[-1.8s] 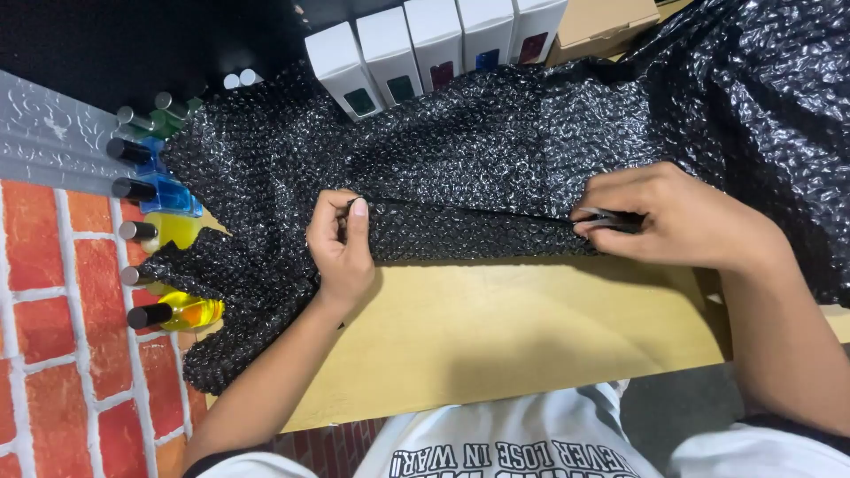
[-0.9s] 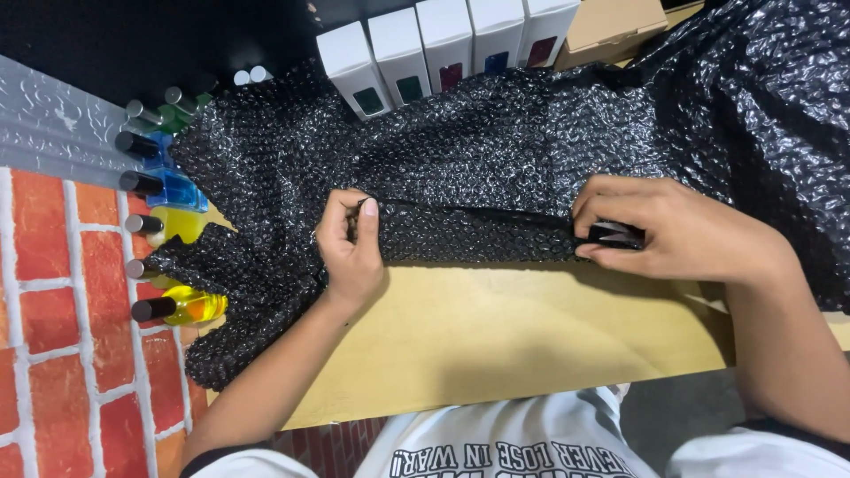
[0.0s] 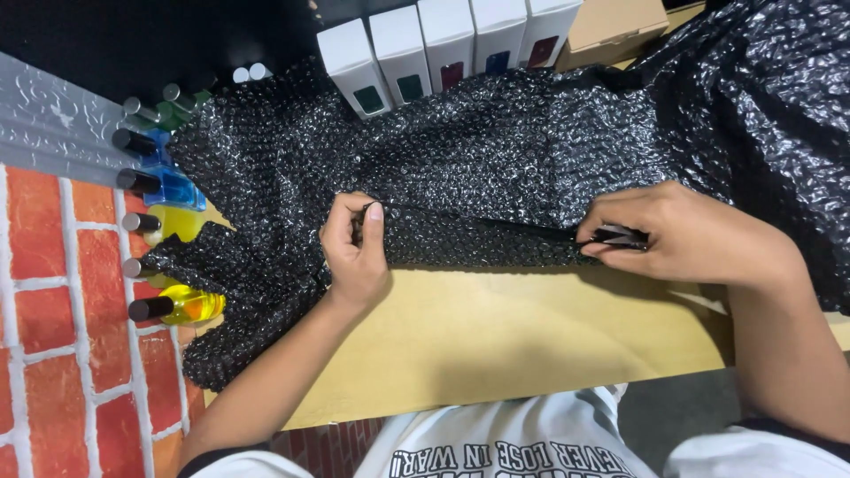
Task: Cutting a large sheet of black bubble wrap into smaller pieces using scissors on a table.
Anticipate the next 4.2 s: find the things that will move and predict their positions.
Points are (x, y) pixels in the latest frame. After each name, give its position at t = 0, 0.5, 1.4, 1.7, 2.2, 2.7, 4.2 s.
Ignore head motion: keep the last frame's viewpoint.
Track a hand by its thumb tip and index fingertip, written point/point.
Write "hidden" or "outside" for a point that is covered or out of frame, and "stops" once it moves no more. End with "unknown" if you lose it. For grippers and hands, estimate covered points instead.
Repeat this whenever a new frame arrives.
black-handled scissors: (616, 238) (624, 234) (622, 238) (621, 242) (611, 235) (610, 238) (581, 183)
large black bubble wrap sheet: (657, 143) (665, 143) (661, 146) (661, 147) (665, 147) (666, 150) (698, 147)
left hand: (375, 208)/(379, 220) (373, 209)/(378, 221) (371, 212)/(376, 224) (373, 209)/(377, 220) (366, 196)/(373, 211) (484, 249)/(486, 220) (565, 271)/(565, 268)
right hand: (595, 261)/(584, 247) (609, 261)/(579, 228) (599, 255)/(584, 240) (597, 263)/(580, 244) (591, 250)/(586, 248) (589, 256)/(585, 252) (600, 217)/(574, 164)

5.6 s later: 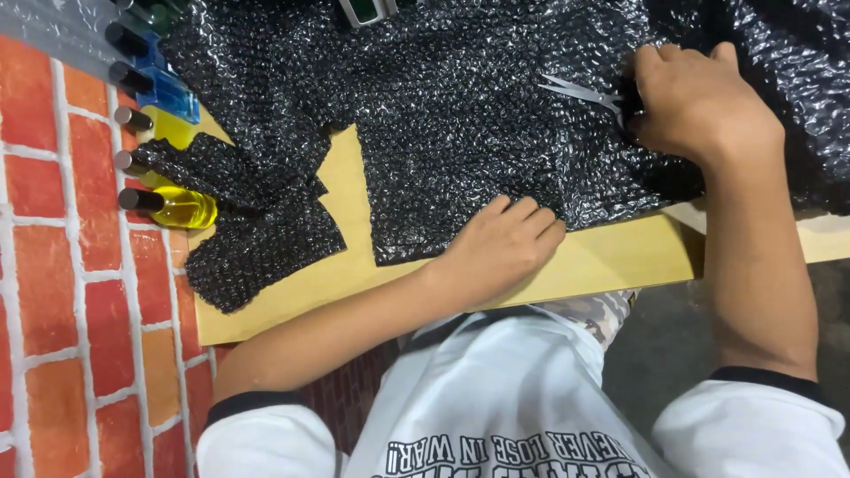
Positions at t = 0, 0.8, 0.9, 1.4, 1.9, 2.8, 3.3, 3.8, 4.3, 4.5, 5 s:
black-handled scissors: (604, 98) (604, 76) (592, 76) (549, 74) (396, 76) (400, 28) (401, 32) (371, 2) outside outside (386, 12)
large black bubble wrap sheet: (624, 153) (615, 117) (608, 123) (639, 57) (590, 65) (537, 2) (539, 11) outside outside outside outside
rectangular black bubble wrap piece: (462, 133) (456, 118) (455, 121) (449, 127) (438, 147) (422, 113) (427, 121) (421, 112) (405, 85) (416, 97) (435, 130)
left hand: (538, 235)/(545, 238) (535, 221)/(555, 210) (538, 222)/(558, 210) (544, 238)/(561, 195) (544, 235)/(565, 197) (534, 229)/(561, 202) (537, 247)/(566, 217) (539, 246)/(571, 222) (543, 235)/(566, 215) (549, 249)/(571, 213) (489, 148)/(505, 150)
right hand: (637, 125)/(648, 90) (642, 125)/(630, 85) (638, 134)/(620, 88) (574, 154)/(562, 108) (442, 128)/(426, 112) (432, 78)/(427, 39) (433, 90)/(425, 50) (429, 76)/(412, 47) (436, 75)/(418, 50) stops

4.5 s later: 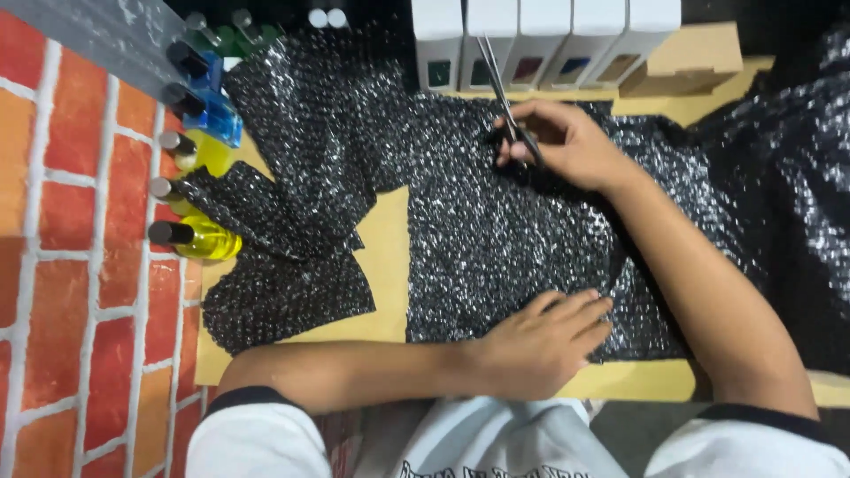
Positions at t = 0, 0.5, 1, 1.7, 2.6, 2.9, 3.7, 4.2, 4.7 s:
black-handled scissors: (506, 112) (509, 129) (567, 120) (587, 173) (570, 194) stops
large black bubble wrap sheet: (717, 206) (789, 322) (789, 322) (789, 322) (696, 234) (690, 230) (726, 223) (706, 228) (697, 247)
rectangular black bubble wrap piece: (507, 219) (526, 265) (526, 265) (526, 265) (526, 265) (526, 265) (519, 261) (511, 262) (514, 253)
left hand: (584, 358)/(610, 324) (544, 245)/(560, 250) (524, 229)/(539, 186) (525, 227)/(540, 187) (523, 230)/(541, 188) (524, 231)/(541, 188) (523, 231)/(537, 203) (521, 230)/(533, 212) (527, 229)/(543, 184)
right hand: (508, 154)/(495, 129) (507, 157)/(495, 129) (569, 144)/(550, 126) (629, 175)/(589, 154) (624, 140)/(624, 112) (605, 124)/(599, 102) (471, 170)/(457, 121) (433, 164)/(417, 122) (586, 197)/(565, 170)

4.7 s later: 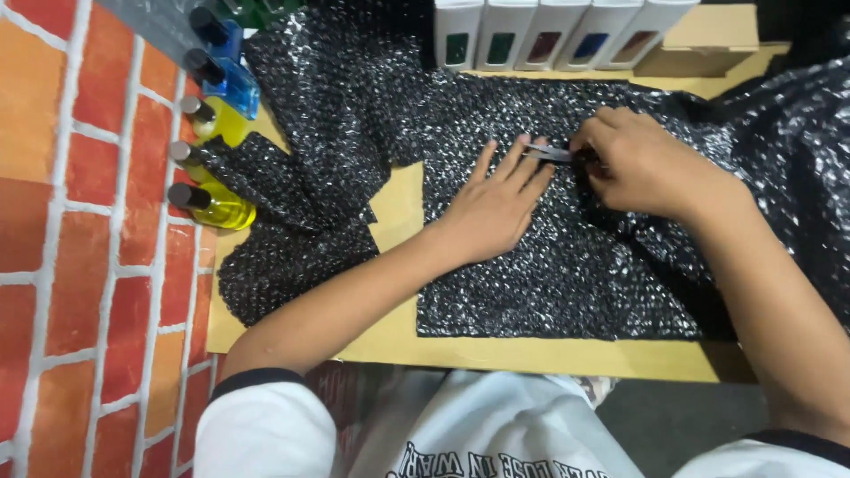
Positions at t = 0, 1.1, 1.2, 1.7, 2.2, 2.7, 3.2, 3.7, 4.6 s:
large black bubble wrap sheet: (744, 173) (744, 173) (744, 173) (744, 173) (744, 173) (744, 173) (744, 173) (744, 173) (687, 256)
left hand: (537, 207)/(554, 163) (532, 199)/(552, 161) (532, 200)/(551, 161) (536, 201)/(551, 164) (521, 176)/(528, 167) (509, 166)/(501, 133) (514, 174)/(495, 117) (520, 174)/(497, 119) (539, 194)/(512, 134)
right hand: (597, 177)/(576, 151) (495, 306)/(497, 283) (496, 308)/(501, 287) (555, 291)/(565, 258) (591, 277)/(595, 253) (582, 236)/(595, 198) (520, 287)/(506, 199) (563, 249)/(567, 188) (636, 222)/(670, 163)

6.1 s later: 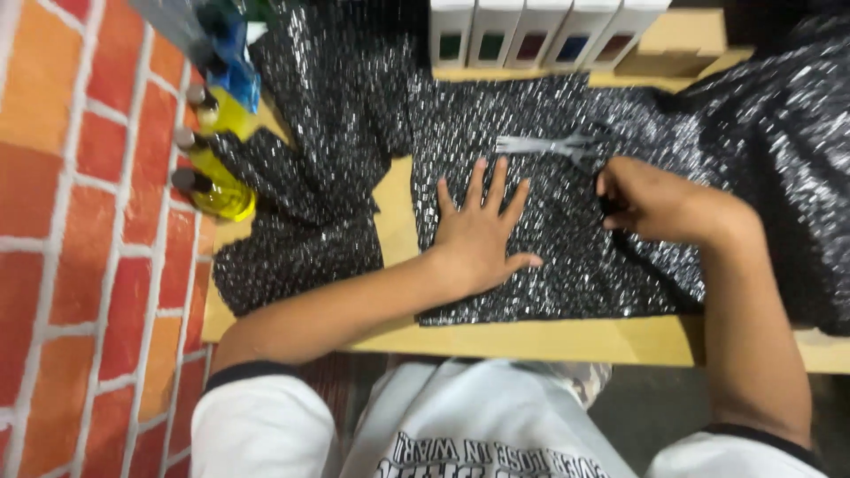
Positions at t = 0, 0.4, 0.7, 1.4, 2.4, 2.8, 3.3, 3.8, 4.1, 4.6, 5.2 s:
black-handled scissors: (564, 147) (564, 147) (564, 147) (564, 147) (564, 147) (564, 147) (564, 147) (564, 147) (564, 147) (564, 147) (604, 146)
large black bubble wrap sheet: (724, 166) (671, 228) stops
rectangular black bubble wrap piece: (511, 202) (511, 202) (511, 202) (511, 202) (511, 202) (511, 202) (511, 202) (511, 202) (527, 200) stops
right hand: (616, 225)/(615, 209) (598, 237)/(603, 213) (600, 234)/(607, 205) (603, 230)/(614, 206) (608, 214)/(618, 188) (612, 211)/(620, 185) (613, 211)/(622, 186) (614, 210)/(624, 185) (617, 213)/(627, 188) (618, 196)/(635, 181) (643, 167)/(638, 139)

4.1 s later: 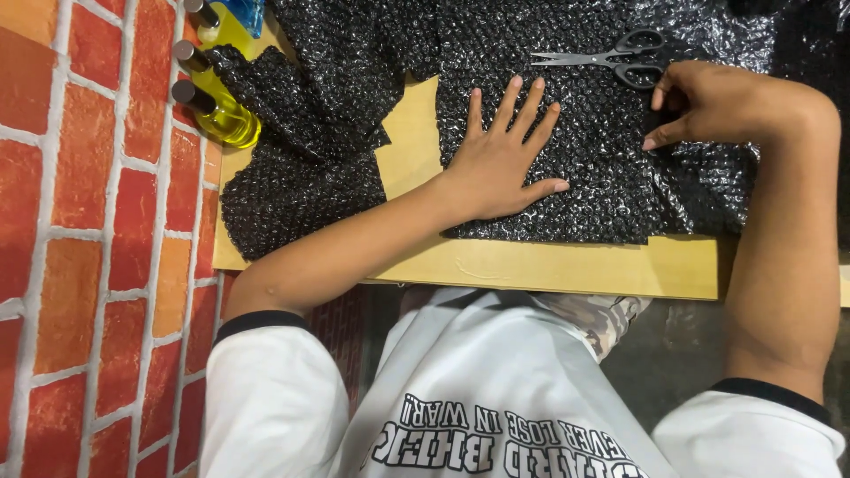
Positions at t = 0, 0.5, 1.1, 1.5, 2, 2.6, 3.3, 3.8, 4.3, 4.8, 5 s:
black-handled scissors: (607, 60) (607, 60) (640, 67) (702, 71) stops
large black bubble wrap sheet: (715, 162) (717, 156) (717, 156) (786, 86) (804, 86) (799, 66) (787, 71) (768, 72) (773, 65) (793, 70) (792, 69)
rectangular black bubble wrap piece: (547, 117) (550, 114) (553, 108) (561, 80) (565, 87) (567, 53) (572, 47) (557, 50) (553, 42) (556, 65) (562, 64)
left hand: (569, 183)/(558, 103) (570, 183)/(560, 103) (566, 191)/(556, 111) (566, 191)/(551, 115) (600, 58)/(620, 11) (591, 74)/(605, 35) (589, 80)/(597, 38) (586, 80)/(599, 30) (559, 59)/(574, 10) (573, 46)/(569, 12) (572, 38)/(569, 12)
right hand: (649, 147)/(662, 118) (651, 127)/(672, 110) (683, 94)/(678, 62) (588, 78)/(607, 19) (581, 87)/(599, 30) (593, 89)/(599, 54) (602, 83)/(605, 53) (598, 80)/(605, 44) (632, 44)/(636, 9) (621, 23)/(622, 17) (629, 15)/(631, 13)

